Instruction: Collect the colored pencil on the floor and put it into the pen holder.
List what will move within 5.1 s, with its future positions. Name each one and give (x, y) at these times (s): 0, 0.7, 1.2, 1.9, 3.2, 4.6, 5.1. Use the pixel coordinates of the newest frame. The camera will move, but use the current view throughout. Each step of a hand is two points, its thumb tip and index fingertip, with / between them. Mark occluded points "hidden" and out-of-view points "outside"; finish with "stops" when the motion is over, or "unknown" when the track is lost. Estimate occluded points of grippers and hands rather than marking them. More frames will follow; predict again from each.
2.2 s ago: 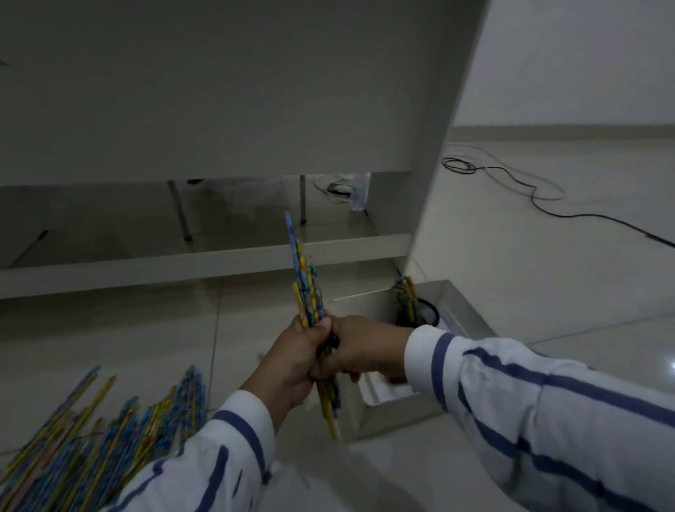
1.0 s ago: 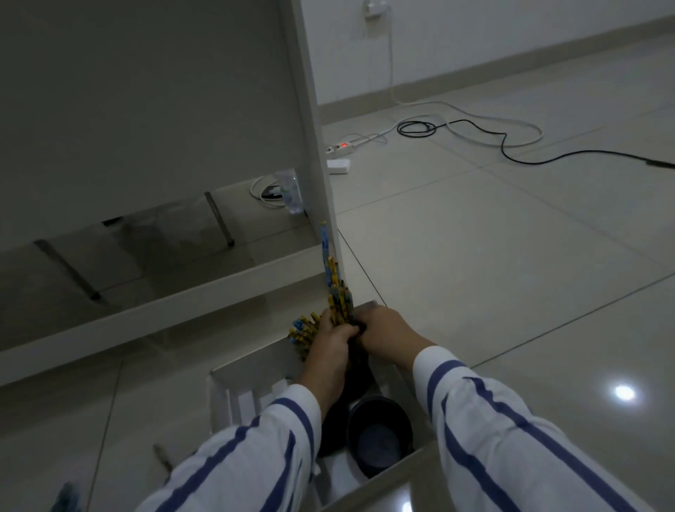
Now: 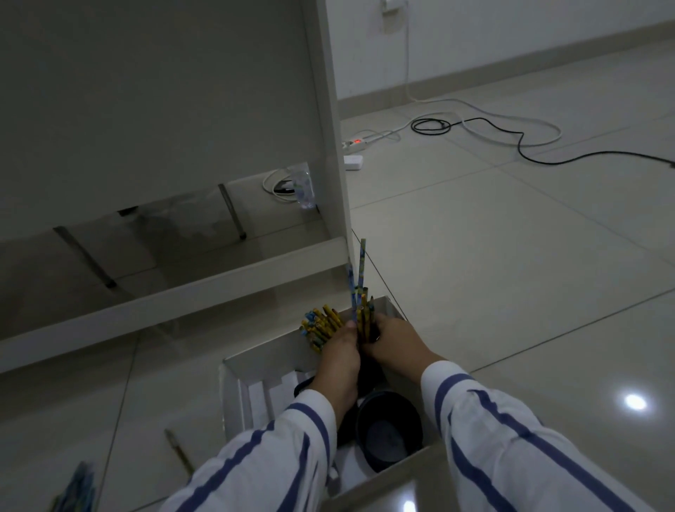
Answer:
bunch of yellow and blue pencils: (362, 322) (365, 328) (354, 331) (340, 332) (350, 320) (346, 331) (346, 331)
left hand: (353, 322)/(372, 321) (360, 340)/(365, 322) (355, 352)/(360, 321) (326, 325)/(312, 294) (338, 302)/(342, 287) (93, 437)/(117, 404) outside
right hand: (358, 340)/(362, 332) (363, 338)/(360, 327) (363, 348)/(361, 341) (342, 341)/(349, 335) (351, 338)/(353, 334) (122, 435)/(124, 410) outside

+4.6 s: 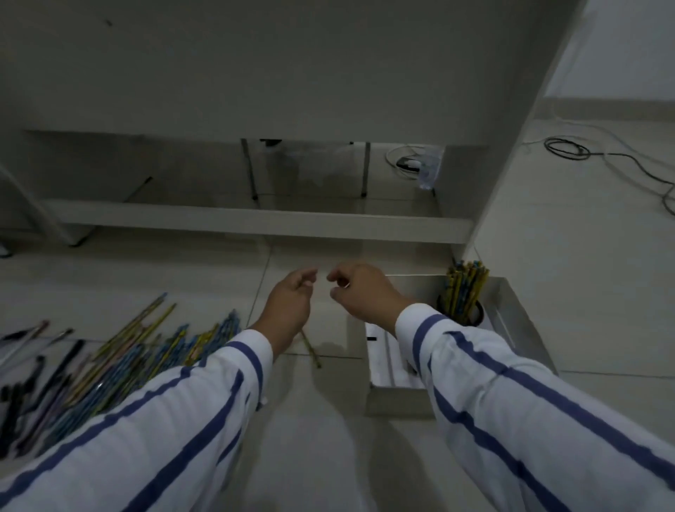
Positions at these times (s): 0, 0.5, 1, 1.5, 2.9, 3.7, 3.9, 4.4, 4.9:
bunch of mostly blue pencils: (224, 336) (224, 336) (224, 336) (224, 360) (210, 389) (200, 374) (206, 377) (212, 390) (174, 477)
yellow pencil: (310, 348) (310, 348) (301, 329) hidden hidden hidden hidden hidden hidden
left hand: (307, 281)/(317, 269) (231, 334)/(242, 321) (206, 356)/(208, 339) (197, 378)/(188, 353) (190, 366)/(201, 366) (215, 351)/(218, 351) (218, 354)/(223, 348) (228, 369)/(231, 366) (194, 444)/(191, 440)
right hand: (331, 286)/(326, 273) (260, 356)/(261, 345) (291, 349)/(293, 340) (214, 353)/(237, 349) (203, 391)/(202, 390) (182, 380)/(193, 363) (193, 382)/(207, 368) (215, 400)/(211, 399) (198, 486)/(190, 470)

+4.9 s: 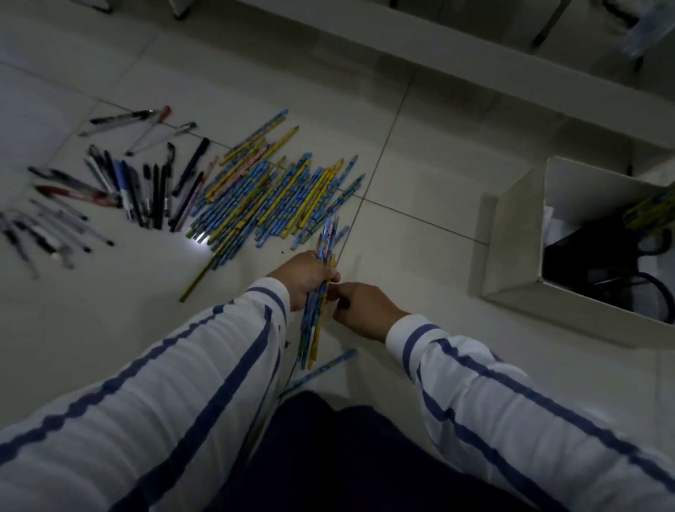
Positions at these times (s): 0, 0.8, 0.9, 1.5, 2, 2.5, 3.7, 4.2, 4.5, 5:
bunch of mostly blue pencils: (319, 293) (277, 290) (274, 282) (267, 287) (351, 222) (546, 175) outside outside outside outside
blue patterned pencil: (319, 372) (326, 318) (332, 282) (305, 259) hidden hidden hidden hidden hidden hidden
left hand: (334, 273)/(334, 269) (286, 267)/(288, 261) (282, 256)/(281, 251) (267, 257)/(264, 251) (353, 189)/(361, 188) (580, 137)/(605, 125) outside outside outside outside
right hand: (338, 307)/(325, 291) (340, 319)/(341, 313) (347, 298)/(350, 293) (332, 255)/(324, 251) (368, 226)/(368, 226) (556, 199)/(535, 200) outside outside outside/(671, 230) outside

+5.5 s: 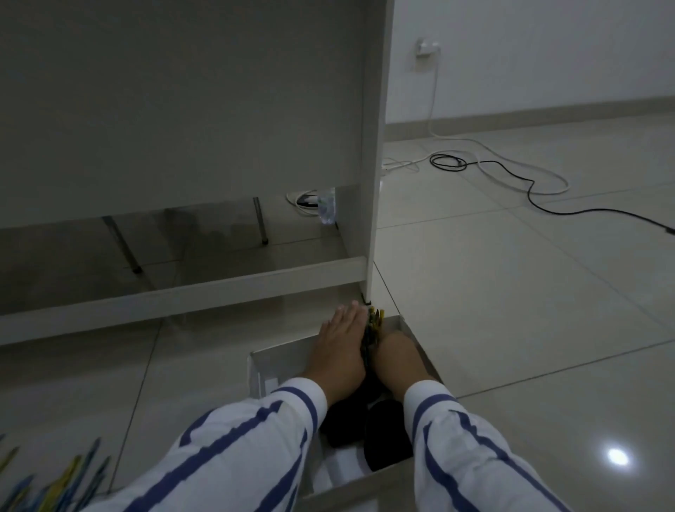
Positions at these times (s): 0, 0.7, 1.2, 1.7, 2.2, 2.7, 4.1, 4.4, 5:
pink pencil: hidden outside (240, 497) (219, 503) outside hidden hidden hidden hidden
left hand: (357, 347)/(363, 301) (215, 448)/(223, 393) outside/(182, 485) outside/(155, 498) outside outside outside outside outside
right hand: (375, 343)/(374, 350) (232, 429)/(234, 408) outside outside/(225, 508) outside outside outside outside outside

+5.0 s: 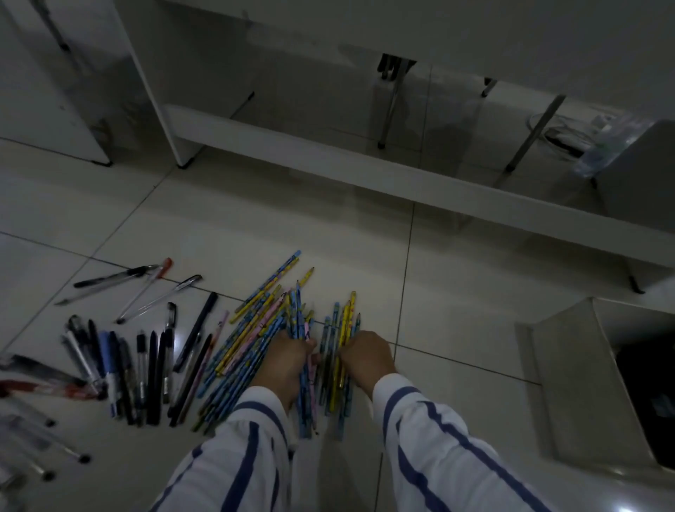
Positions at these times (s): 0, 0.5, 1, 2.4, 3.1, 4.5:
bunch of blue and yellow pencils: (321, 361) (318, 365) (338, 353) outside outside outside
left hand: (312, 342)/(308, 332) (313, 348)/(307, 341) (340, 339)/(340, 331) outside outside outside/(655, 321)
right hand: (339, 349)/(344, 355) (331, 357)/(333, 368) (333, 353)/(332, 353) outside outside outside

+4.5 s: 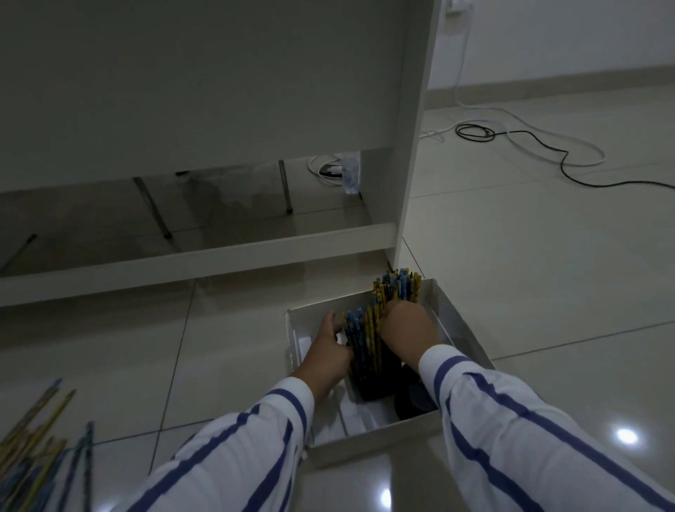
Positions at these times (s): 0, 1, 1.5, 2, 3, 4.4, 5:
left hand: (351, 353)/(333, 309) (16, 394)/(29, 339) outside/(9, 435) outside/(1, 493) outside outside outside
right hand: (389, 314)/(387, 321) (64, 352)/(71, 334) (5, 495)/(23, 478) outside/(66, 492) outside (79, 478)/(98, 464) outside

